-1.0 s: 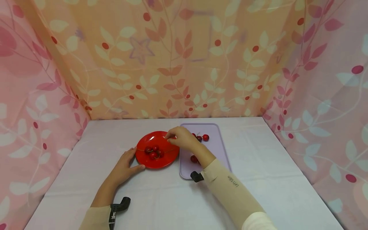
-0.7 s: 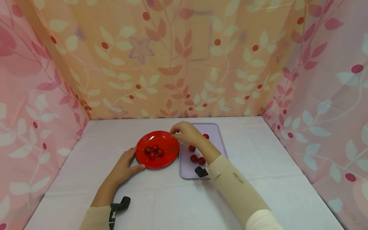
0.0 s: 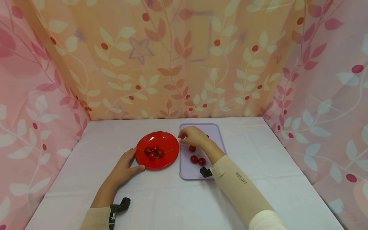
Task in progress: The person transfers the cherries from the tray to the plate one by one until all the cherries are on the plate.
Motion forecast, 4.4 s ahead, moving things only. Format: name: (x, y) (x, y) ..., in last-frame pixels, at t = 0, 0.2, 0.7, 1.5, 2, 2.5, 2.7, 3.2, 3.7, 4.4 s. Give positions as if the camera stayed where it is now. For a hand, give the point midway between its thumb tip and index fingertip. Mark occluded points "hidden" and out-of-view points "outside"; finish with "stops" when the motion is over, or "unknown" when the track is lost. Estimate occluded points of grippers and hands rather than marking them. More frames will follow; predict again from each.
dark red cherry: (192, 148) (192, 148) hidden hidden (191, 148) (187, 142) (184, 141) (176, 140) (167, 143) (162, 148)
right hand: (179, 140) (180, 141) (181, 145) (182, 147) (184, 142) (186, 138) (184, 136) (177, 135) (168, 136) (163, 141)

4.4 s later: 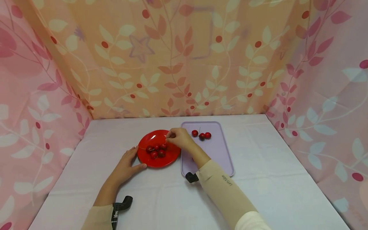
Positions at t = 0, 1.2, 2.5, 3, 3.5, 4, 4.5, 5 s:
red cherry: (196, 158) (196, 158) (196, 158) (196, 158) (196, 158) (196, 157) (199, 156) (202, 152)
right hand: (165, 139) (176, 138) (202, 151) (203, 154) (202, 157) (203, 159) (206, 158) (209, 159)

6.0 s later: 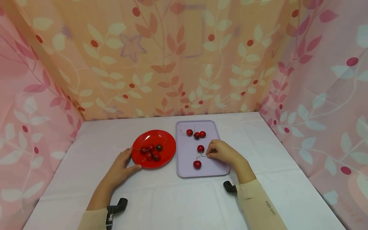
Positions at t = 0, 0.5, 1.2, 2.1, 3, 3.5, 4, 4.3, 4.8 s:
red cherry: (201, 149) (200, 148) (201, 146) (193, 139) (177, 132) (165, 136) (156, 145) (153, 149) (154, 150)
right hand: (207, 157) (206, 157) (206, 150) (199, 142) (183, 132) (171, 136) (161, 143) (159, 147) (160, 149)

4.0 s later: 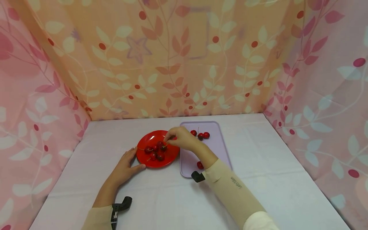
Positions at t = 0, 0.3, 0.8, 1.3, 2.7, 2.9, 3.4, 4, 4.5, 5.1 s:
right hand: (165, 142) (163, 147) (164, 148) (168, 143) (202, 153) (202, 155) (201, 158) (201, 158) (201, 158) (202, 154)

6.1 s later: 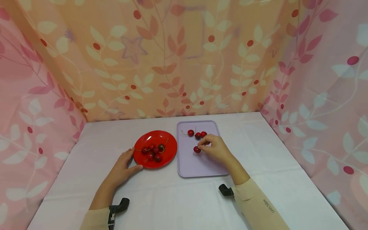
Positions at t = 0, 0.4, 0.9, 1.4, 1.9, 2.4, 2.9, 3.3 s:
red cherry: (197, 149) (193, 147) (183, 146) (170, 148) (164, 152) (166, 152) stops
right hand: (198, 147) (193, 144) (182, 142) (168, 145) (161, 149) (162, 145) (165, 143) (169, 135)

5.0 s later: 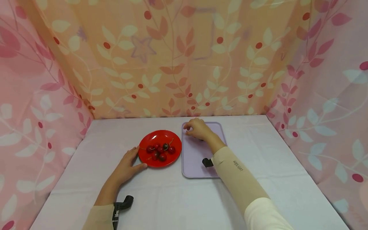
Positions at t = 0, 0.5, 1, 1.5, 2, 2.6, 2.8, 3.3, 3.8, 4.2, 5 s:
red cherry: hidden hidden (192, 135) (186, 133) (181, 132) (179, 130) (176, 130) (168, 136) (165, 139) (162, 142) (161, 143)
right hand: (184, 132) (186, 133) (187, 129) (188, 127) (183, 126) (176, 125) (174, 125) (165, 130) (162, 132) (163, 135) (168, 141)

